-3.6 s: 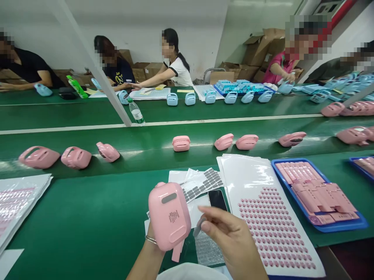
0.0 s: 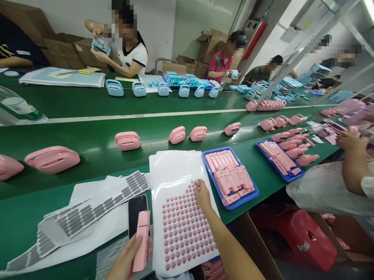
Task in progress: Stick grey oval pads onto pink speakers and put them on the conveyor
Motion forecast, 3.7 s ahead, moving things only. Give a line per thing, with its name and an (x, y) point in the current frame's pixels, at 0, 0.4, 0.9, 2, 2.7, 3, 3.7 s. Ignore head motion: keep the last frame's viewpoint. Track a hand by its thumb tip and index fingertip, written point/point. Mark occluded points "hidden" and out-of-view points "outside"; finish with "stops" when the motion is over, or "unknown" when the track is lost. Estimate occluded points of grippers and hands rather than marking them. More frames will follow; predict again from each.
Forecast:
long flat pink plastic part: (141, 240) (166, 227) (172, 220) (153, 224) (189, 223) (196, 221) (197, 218)
left hand: (145, 233)/(147, 231) (167, 219)/(161, 219) (175, 213)/(176, 217) (156, 213)/(154, 215) (192, 215)/(188, 207) (198, 215)/(189, 205) (200, 212)/(191, 205)
right hand: (193, 185)/(195, 181) (192, 181)/(193, 177) (192, 182)/(193, 177) (194, 178)/(196, 176) (199, 194)/(210, 187) (201, 198)/(213, 190) (202, 196)/(213, 190)

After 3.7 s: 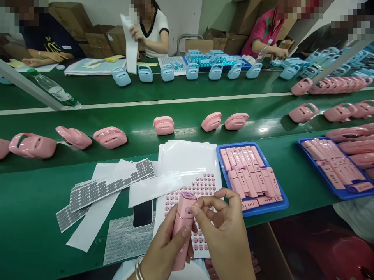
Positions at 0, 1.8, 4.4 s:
long flat pink plastic part: (183, 229) (252, 151) hidden
right hand: (195, 203)/(213, 197) (248, 146)/(249, 146) unknown

